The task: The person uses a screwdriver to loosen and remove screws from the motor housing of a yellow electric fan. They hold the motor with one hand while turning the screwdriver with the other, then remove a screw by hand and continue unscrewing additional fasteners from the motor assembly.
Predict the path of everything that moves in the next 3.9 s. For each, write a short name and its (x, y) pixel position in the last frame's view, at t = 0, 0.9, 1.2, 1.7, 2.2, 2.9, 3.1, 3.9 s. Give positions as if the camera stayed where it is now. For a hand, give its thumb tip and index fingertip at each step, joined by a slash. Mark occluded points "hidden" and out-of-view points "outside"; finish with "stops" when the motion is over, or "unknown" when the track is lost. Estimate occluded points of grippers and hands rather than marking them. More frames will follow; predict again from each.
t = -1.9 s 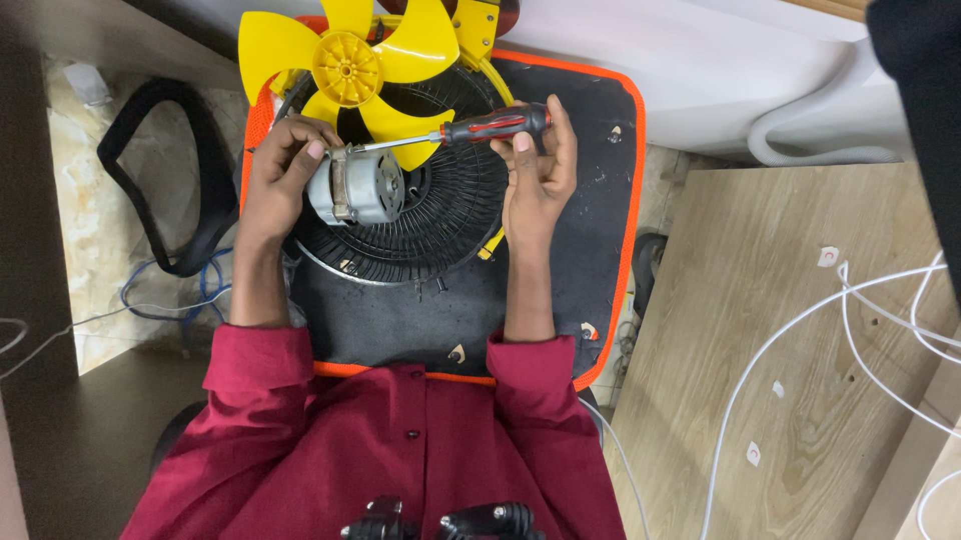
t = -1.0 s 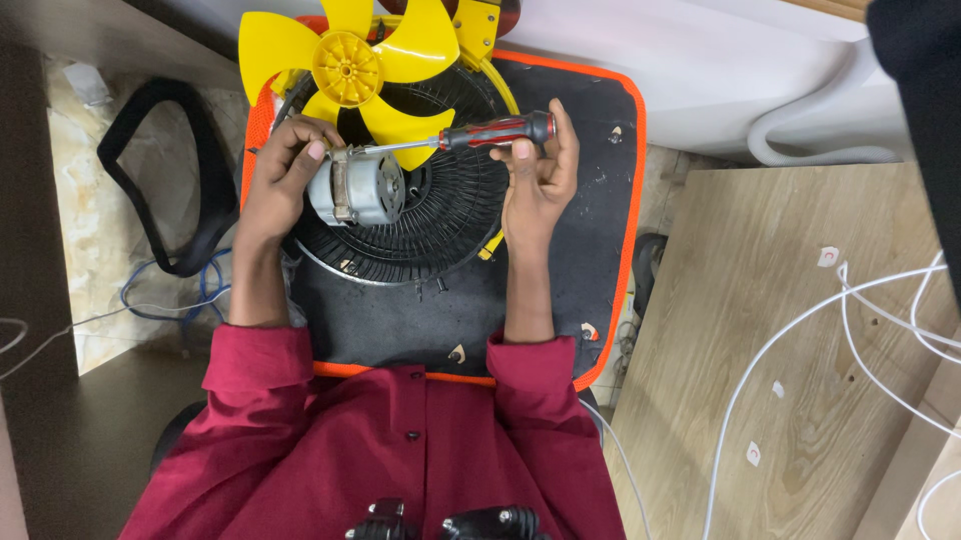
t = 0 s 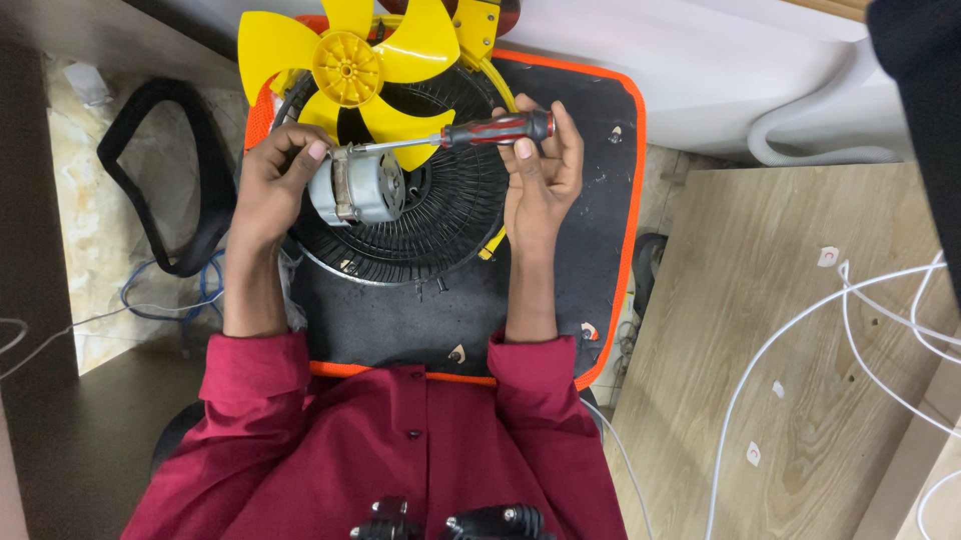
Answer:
red and black screwdriver: (478, 133) (485, 135) (495, 126) (455, 138) (450, 138) (465, 147) stops
long silver screw: (347, 150) (346, 147) (346, 147) (346, 147) (346, 147) (346, 147) (353, 147) (372, 142)
left hand: (322, 145)/(325, 150) (311, 140)/(321, 148) (308, 139)/(319, 143) (308, 139)/(319, 143) (306, 139)/(310, 143) (299, 142)/(310, 144) stops
right hand: (522, 144)/(554, 104) (533, 142)/(562, 108) (525, 147)/(558, 132) (467, 170)/(474, 163) (456, 172)/(462, 155) (369, 158)/(373, 130) (364, 157)/(371, 144) (382, 137)/(388, 129)

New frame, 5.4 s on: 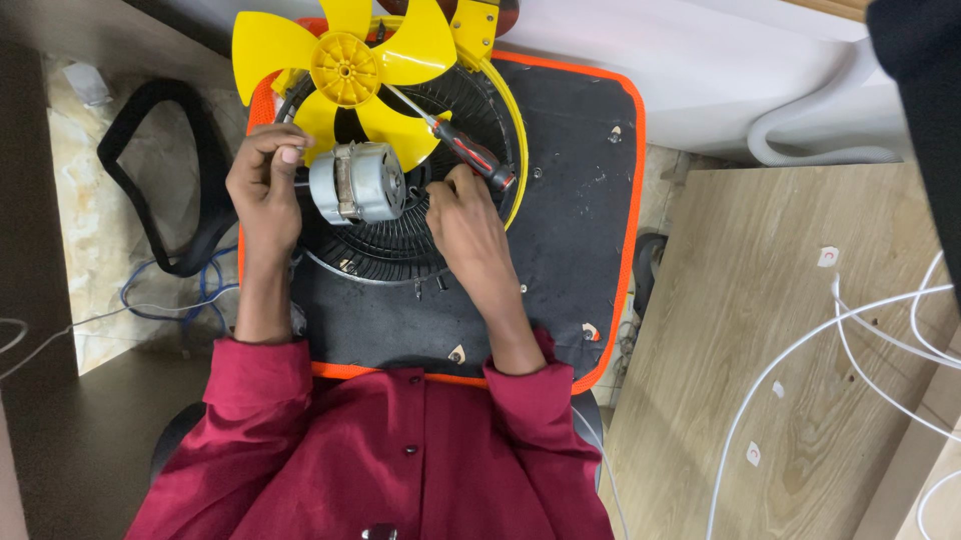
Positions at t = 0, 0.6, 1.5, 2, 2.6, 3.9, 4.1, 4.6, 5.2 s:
long silver screw: (419, 189) (381, 179) (390, 179) (390, 177) (395, 184) (393, 195) (379, 188) (379, 192) (376, 196)
left hand: (294, 143)/(299, 142) (325, 167)/(318, 148) (377, 173)/(378, 167) (371, 176)/(371, 161) (387, 188)/(384, 174) (380, 195)/(347, 165) (370, 190)/(336, 164) (368, 194)/(337, 170) (359, 196)/(326, 169)
right hand: (433, 203)/(434, 189) (398, 194)/(398, 172) (402, 181)/(407, 172) (402, 188)/(401, 171) (409, 186)/(411, 176) (409, 191)/(402, 176) (388, 198)/(392, 182) (391, 203)/(390, 187) (385, 214)/(394, 182)

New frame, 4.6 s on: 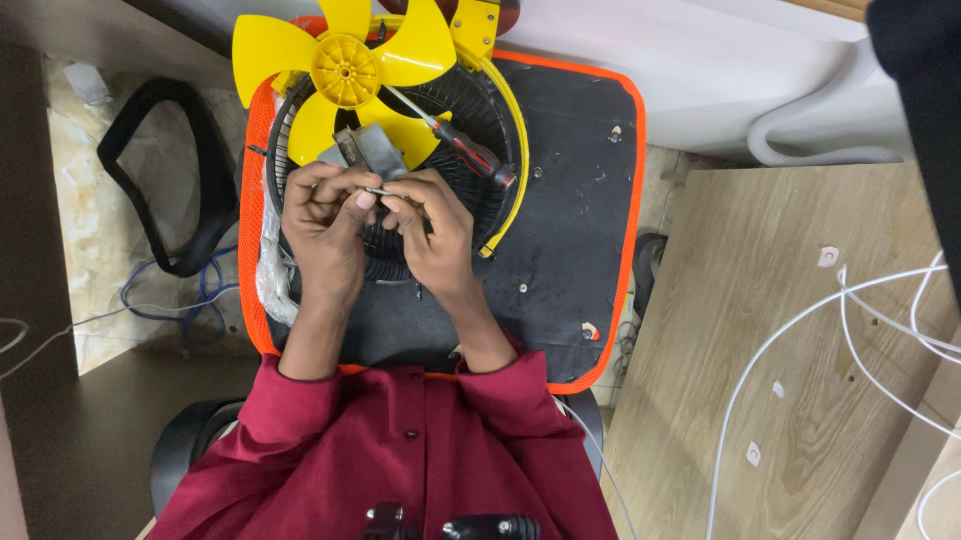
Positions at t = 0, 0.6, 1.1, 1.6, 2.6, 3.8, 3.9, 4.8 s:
red and black screwdriver: (459, 143) (459, 143) (459, 143) (459, 143) (459, 143) (475, 142) (476, 136) (478, 152)
long silver screw: (377, 191) (375, 194) (382, 197) (408, 211) stops
left hand: (366, 192)/(335, 168) (358, 194)/(324, 168) (364, 202)/(336, 173) (395, 236)/(366, 178) (374, 210)/(345, 159) (345, 168)/(329, 138) (344, 166)/(328, 138) (345, 176)/(336, 158)
right hand: (389, 201)/(388, 185) (383, 212)/(392, 180) (390, 204)/(394, 188) (413, 214)/(421, 211) (424, 197)/(428, 185) (517, 157)/(559, 118) (523, 152)/(562, 120) (528, 158)/(569, 128)

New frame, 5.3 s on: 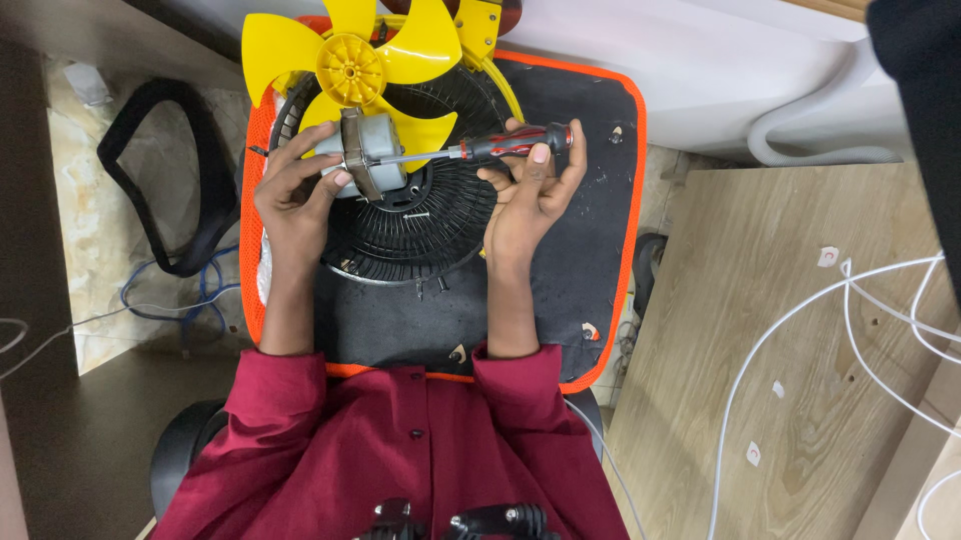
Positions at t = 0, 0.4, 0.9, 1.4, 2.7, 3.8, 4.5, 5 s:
left hand: (350, 176)/(341, 157) (350, 178)/(341, 159) (354, 185)/(341, 168) (354, 185)/(346, 176) (343, 171)/(336, 163) (328, 161)/(325, 153) stops

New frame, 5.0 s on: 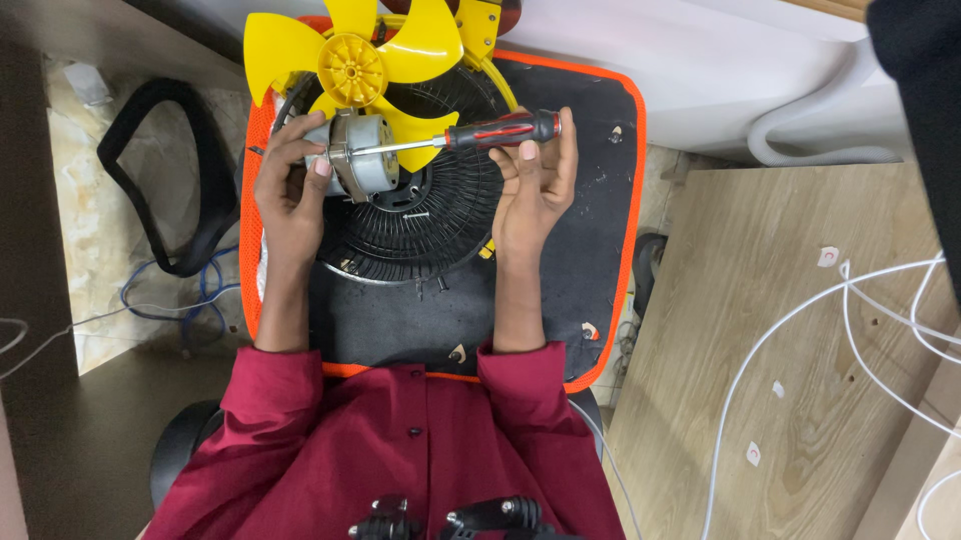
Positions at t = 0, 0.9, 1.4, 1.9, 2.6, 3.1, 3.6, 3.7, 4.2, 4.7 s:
right hand: (530, 144)/(566, 108) (524, 151)/(564, 111) (523, 145)/(563, 105) (509, 149)/(559, 105) (515, 147)/(555, 110) stops

